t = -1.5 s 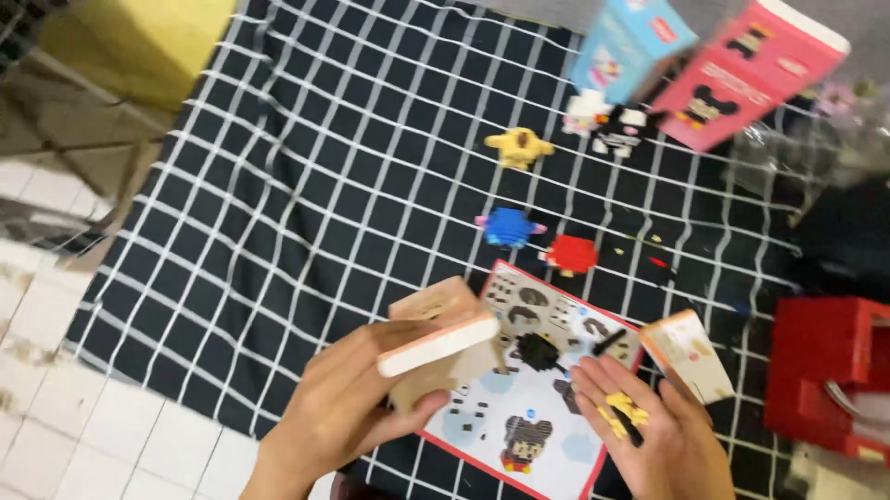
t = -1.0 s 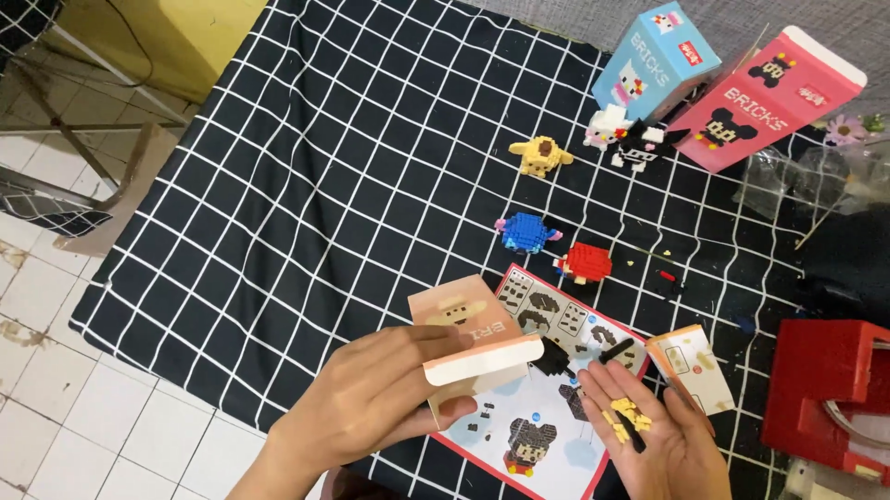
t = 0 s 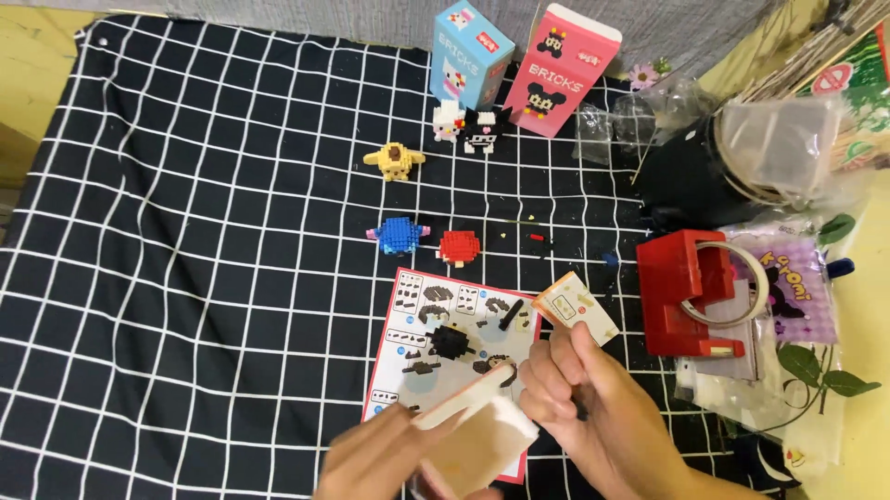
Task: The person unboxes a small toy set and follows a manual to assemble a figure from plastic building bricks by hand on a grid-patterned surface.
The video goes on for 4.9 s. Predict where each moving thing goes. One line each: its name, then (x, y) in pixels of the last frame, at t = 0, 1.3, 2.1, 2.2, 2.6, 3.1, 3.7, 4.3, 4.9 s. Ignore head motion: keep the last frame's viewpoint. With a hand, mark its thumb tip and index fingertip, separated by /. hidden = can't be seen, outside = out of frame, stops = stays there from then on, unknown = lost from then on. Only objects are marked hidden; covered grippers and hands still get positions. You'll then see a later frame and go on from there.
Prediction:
orange cardboard brick box: (473, 439) (547, 443) (311, 169) (302, 127) (307, 80) (324, 90) (333, 91) (332, 90) (368, 96)
left hand: (490, 488)/(467, 411) (561, 465)/(560, 413) (299, 221)/(250, 121) (295, 158)/(254, 62) (307, 92)/(266, 22) (320, 98)/(285, 37) (347, 116)/(299, 38) (347, 141)/(273, 72) (355, 148)/(335, 91)
right hand: (576, 325)/(576, 378) (597, 386)/(555, 443) (624, 221)/(613, 208) (587, 248)/(577, 235) (615, 384)/(589, 358) (559, 397)/(554, 355) (563, 401)/(563, 399) (580, 401)/(571, 391) (456, 221)/(458, 206)

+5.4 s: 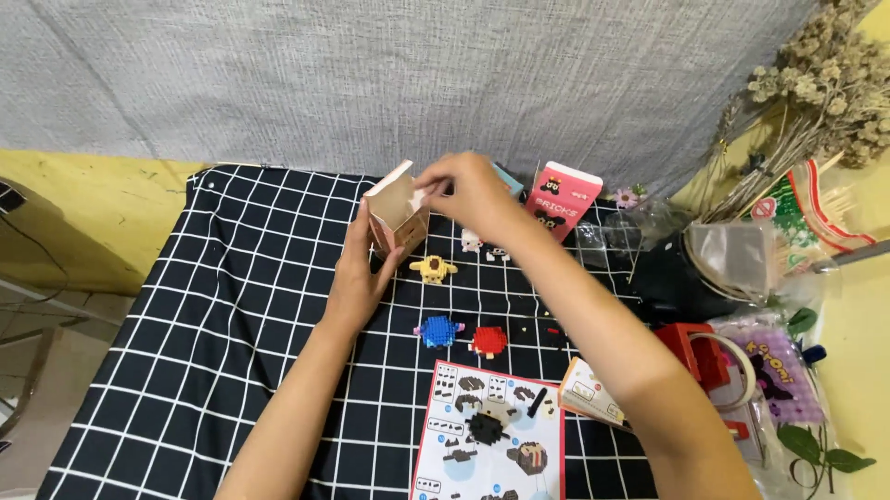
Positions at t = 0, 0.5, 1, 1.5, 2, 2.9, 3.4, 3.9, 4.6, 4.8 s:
light blue brick box: (509, 182) (477, 187) (527, 446) (517, 432) (494, 436) (485, 440) (485, 445) (486, 447) outside outside
left hand: (402, 247)/(363, 198) (392, 241)/(336, 190) (527, 481)/(544, 403) (519, 479)/(539, 436) (474, 447)/(487, 420) (470, 450)/(471, 424) (475, 455)/(475, 429) (477, 454)/(481, 432) outside/(542, 487) (546, 487)/(528, 465)
right hand: (426, 198)/(415, 186) (485, 191)/(484, 158) (558, 494)/(544, 441) (563, 490)/(557, 481) outside outside/(550, 485) outside/(553, 491) outside/(551, 496) outside/(523, 494) (545, 494)/(528, 483)

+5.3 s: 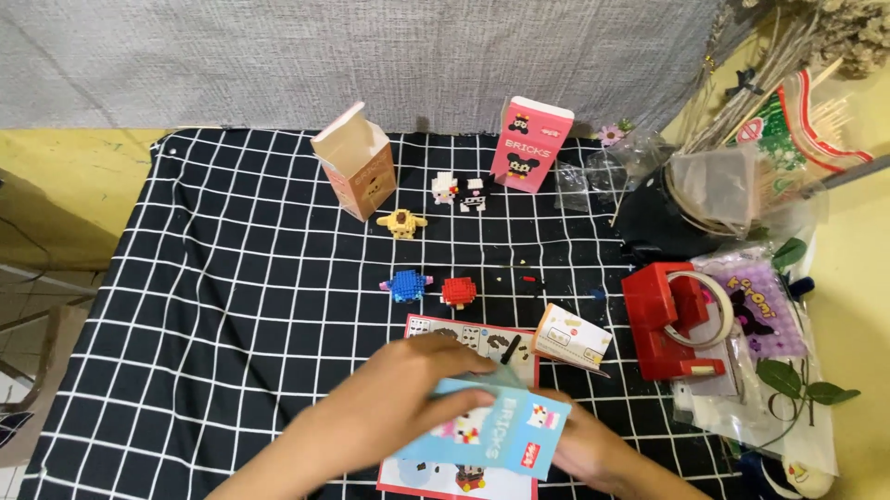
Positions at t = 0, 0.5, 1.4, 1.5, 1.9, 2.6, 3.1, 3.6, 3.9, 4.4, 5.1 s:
light blue brick box: (487, 428) (374, 341) (423, 109) (431, 105) (450, 110) (437, 121) (430, 133) stops
tiny white, yellow and red brick piece: hidden (512, 380) (521, 392) (522, 393) (522, 392) (522, 391) (497, 388) (494, 389) (494, 389) (494, 400) (497, 399)
left hand: (487, 400)/(497, 369) (354, 369)/(368, 293) (408, 120)/(382, 78) (417, 117)/(405, 65) (432, 138)/(429, 92) (441, 146)/(422, 106) (479, 369)/(466, 338) (449, 387)/(473, 353) (447, 390)/(469, 350) (435, 386)/(459, 341) (433, 389)/(457, 345)
right hand: (518, 414)/(504, 398) (526, 389)/(509, 368) (535, 400)/(533, 375) (536, 401)/(535, 374) (536, 399)/(533, 375) (537, 401)/(536, 374) (514, 403)/(501, 397) (507, 399)/(500, 391) (505, 404)/(494, 384) (504, 410)/(492, 393) (504, 412)/(496, 398)

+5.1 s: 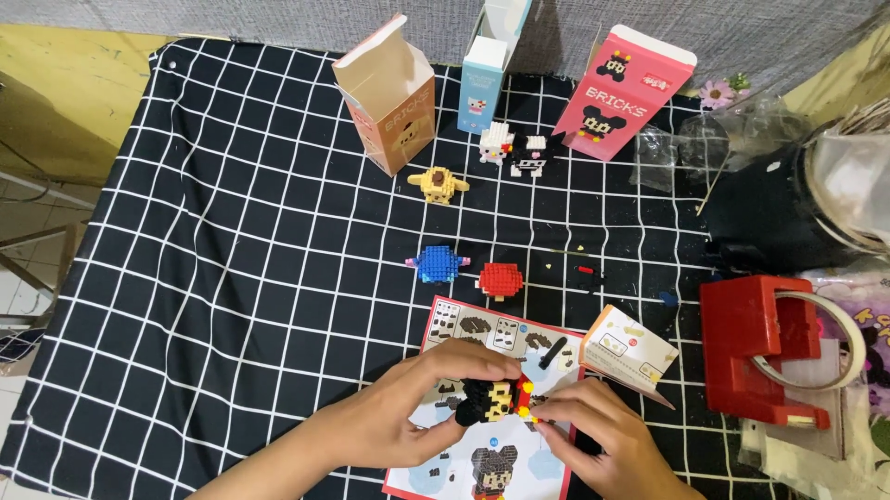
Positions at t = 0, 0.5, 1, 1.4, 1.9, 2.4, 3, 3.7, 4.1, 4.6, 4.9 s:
black Mickey Mouse brick figure: (494, 400) (493, 400) (493, 401) (467, 348) (484, 340) (474, 346) (474, 346) (474, 346) (476, 344) (484, 362) (488, 387)
tiny white, yellow and red brick piece: (530, 415) (530, 415) (529, 417) (531, 419) (533, 419) (536, 419) (531, 441) (525, 444) (527, 437) (527, 430) (529, 424)
left hand: (461, 416)/(502, 376) (461, 419)/(498, 371) (462, 421)/(502, 366) (452, 379)/(476, 383) (460, 379)/(500, 363) (509, 444)/(507, 411) (519, 472)/(529, 439) (515, 464)/(514, 439) (480, 364)/(482, 338) (490, 392)/(493, 330) (493, 421)/(492, 344)
right hand: (537, 432)/(529, 414) (537, 430)/(530, 414) (536, 431)/(529, 412) (537, 432)/(528, 413) (538, 430)/(534, 417) (541, 431)/(537, 416) (538, 445)/(535, 429) (529, 451)/(529, 433) (531, 443)/(524, 428) (532, 440)/(525, 421) (535, 434)/(529, 420)

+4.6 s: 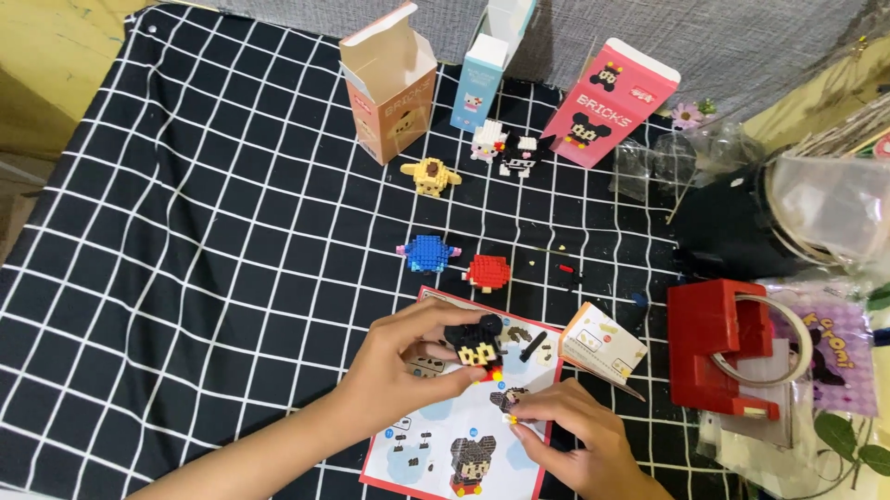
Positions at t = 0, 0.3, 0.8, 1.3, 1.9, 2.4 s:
black Mickey Mouse brick figure: (477, 346) (484, 368) (497, 394) (498, 412) (498, 412) (473, 333)
tiny white, yellow and red brick piece: (510, 418) (511, 413) (524, 414) (505, 436) (505, 438) (510, 409)
left hand: (482, 376)/(487, 316) (487, 402)/(489, 326) (494, 425)/(505, 362) (499, 450)/(512, 385) (497, 445)/(513, 384) (474, 356)/(480, 317)

